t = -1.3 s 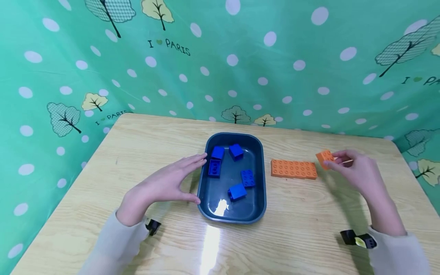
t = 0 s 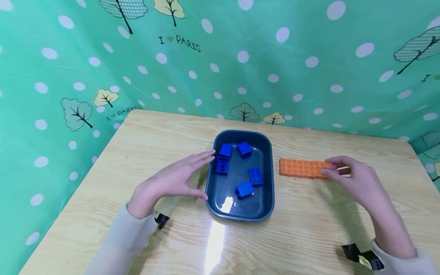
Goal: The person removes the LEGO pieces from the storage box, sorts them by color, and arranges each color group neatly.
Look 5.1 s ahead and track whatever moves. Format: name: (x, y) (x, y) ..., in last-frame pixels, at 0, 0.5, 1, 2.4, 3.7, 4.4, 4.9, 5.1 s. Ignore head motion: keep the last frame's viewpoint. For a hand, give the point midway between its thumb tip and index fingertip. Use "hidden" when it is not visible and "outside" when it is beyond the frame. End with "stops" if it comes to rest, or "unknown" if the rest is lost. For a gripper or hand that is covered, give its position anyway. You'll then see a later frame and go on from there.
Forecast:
flat blue LEGO brick: (222, 166) (222, 166) (222, 166) (221, 174) (224, 167) (230, 159) (290, 160) (297, 174)
right hand: (322, 166) (257, 171) (224, 171) (215, 175) (220, 167) (230, 159) (292, 163) (299, 176)

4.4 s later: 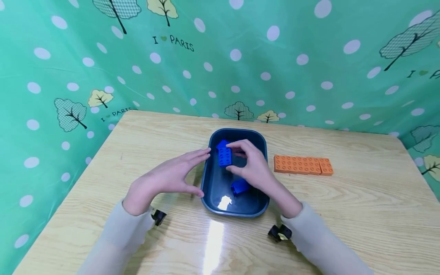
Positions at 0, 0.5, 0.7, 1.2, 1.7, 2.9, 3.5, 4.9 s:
flat blue LEGO brick: (225, 157) (284, 156) (291, 169) (283, 183) (283, 180) stops
flat blue LEGO brick: (251, 172) (251, 172) (251, 172) (251, 172) (251, 172) hidden (232, 176) (219, 175)
right hand: (225, 157) (286, 159) (293, 172) (286, 184) (284, 182) (232, 174) (227, 175) (219, 177)

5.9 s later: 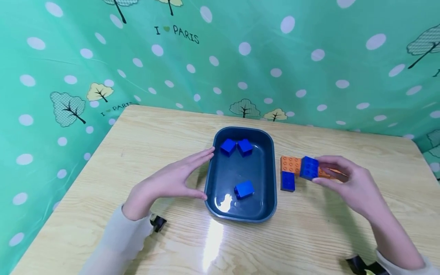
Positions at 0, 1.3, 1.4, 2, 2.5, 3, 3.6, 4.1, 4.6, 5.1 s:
flat blue LEGO brick: (309, 168) (299, 184) stops
blue LEGO cube: (244, 190) (244, 190) (244, 190) (244, 190) (244, 190) (242, 189) (235, 185) (247, 174) (280, 167) (309, 170)
right hand: (313, 171) (304, 179) (303, 177) (254, 180) (231, 187) (235, 189) (235, 183) (249, 176) (282, 168) (313, 172)

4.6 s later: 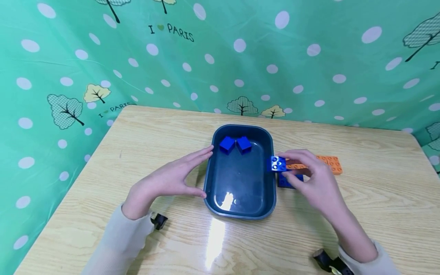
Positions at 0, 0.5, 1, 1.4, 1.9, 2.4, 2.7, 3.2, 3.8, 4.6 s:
blue LEGO cube: (277, 164) (307, 167) (316, 176) (314, 185) (311, 182) stops
right hand: (279, 166) (311, 168) (323, 177) (320, 187) (315, 184) (319, 177) (303, 171) (256, 143) (221, 132) (217, 153)

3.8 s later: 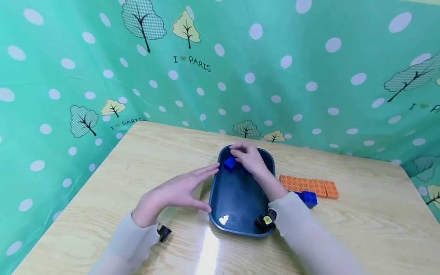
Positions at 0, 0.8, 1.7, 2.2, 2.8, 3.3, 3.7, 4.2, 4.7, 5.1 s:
blue LEGO cube: (230, 163) (228, 168) (236, 149) (306, 155) (330, 194) (323, 197) stops
right hand: (229, 149) (223, 168) (233, 146) (304, 154) (330, 194) (320, 199) (325, 193) (305, 168) (263, 152) (245, 158)

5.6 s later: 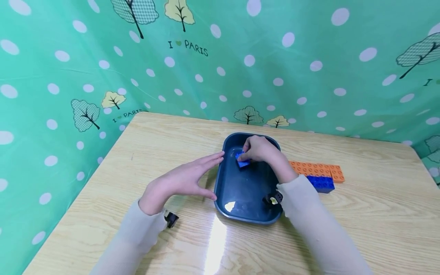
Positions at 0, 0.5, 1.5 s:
blue LEGO cube: (242, 160) (253, 136) (351, 173)
right hand: (240, 157) (253, 131) (352, 168)

